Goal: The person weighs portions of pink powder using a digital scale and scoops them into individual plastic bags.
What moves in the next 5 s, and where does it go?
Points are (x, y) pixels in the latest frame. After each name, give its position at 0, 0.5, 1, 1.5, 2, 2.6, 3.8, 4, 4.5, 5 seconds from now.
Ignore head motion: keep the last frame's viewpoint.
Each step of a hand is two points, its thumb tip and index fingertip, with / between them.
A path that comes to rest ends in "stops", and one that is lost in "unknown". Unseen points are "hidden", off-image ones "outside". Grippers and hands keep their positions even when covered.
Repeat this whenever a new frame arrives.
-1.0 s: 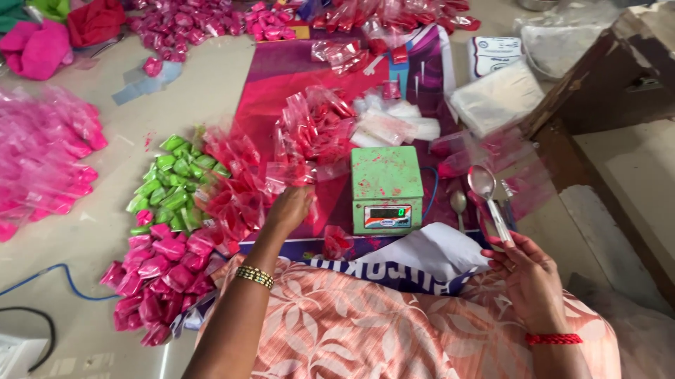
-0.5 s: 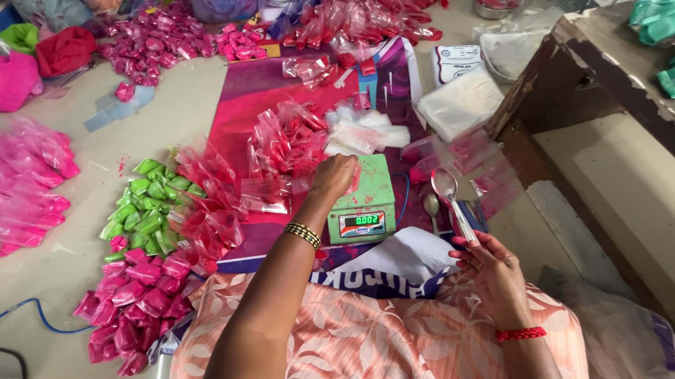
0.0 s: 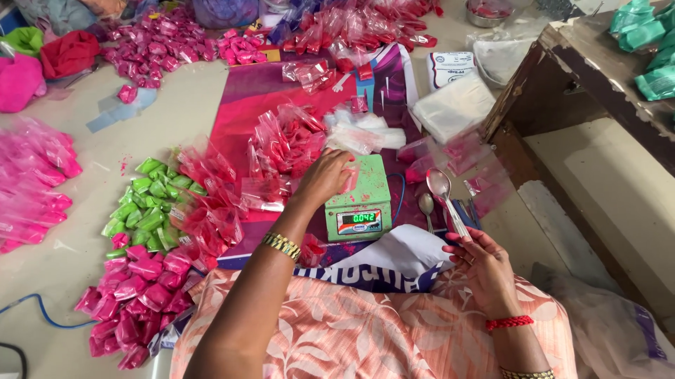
metal spoon: (448, 205) (453, 208) (454, 208) (455, 209) (449, 210) (447, 212) (431, 169) (468, 172) (477, 166) (495, 163)
left hand: (350, 174)/(350, 160) (281, 261)/(277, 255) (278, 252)/(281, 250) (275, 250)/(277, 249) (278, 250)/(280, 248) (281, 250)/(283, 249) stops
right hand: (468, 238)/(461, 229) (472, 242)/(467, 232) (476, 240)/(470, 230) (484, 242)/(475, 231) (480, 241)/(471, 231) (478, 238)/(470, 229) (473, 181)/(466, 175) (509, 197)/(503, 190) (507, 199)/(500, 189) (492, 200)/(489, 185)

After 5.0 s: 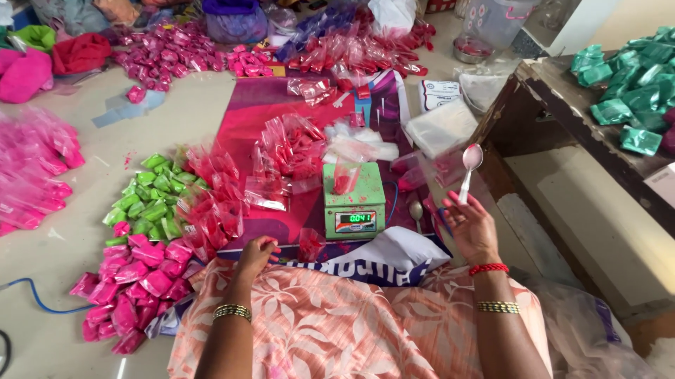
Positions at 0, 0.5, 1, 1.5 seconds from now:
metal spoon: (468, 174) (432, 177) (448, 189) (481, 181)
right hand: (465, 204)/(463, 192) (454, 204)/(447, 198) (461, 205)/(456, 197) (465, 203)/(466, 196)

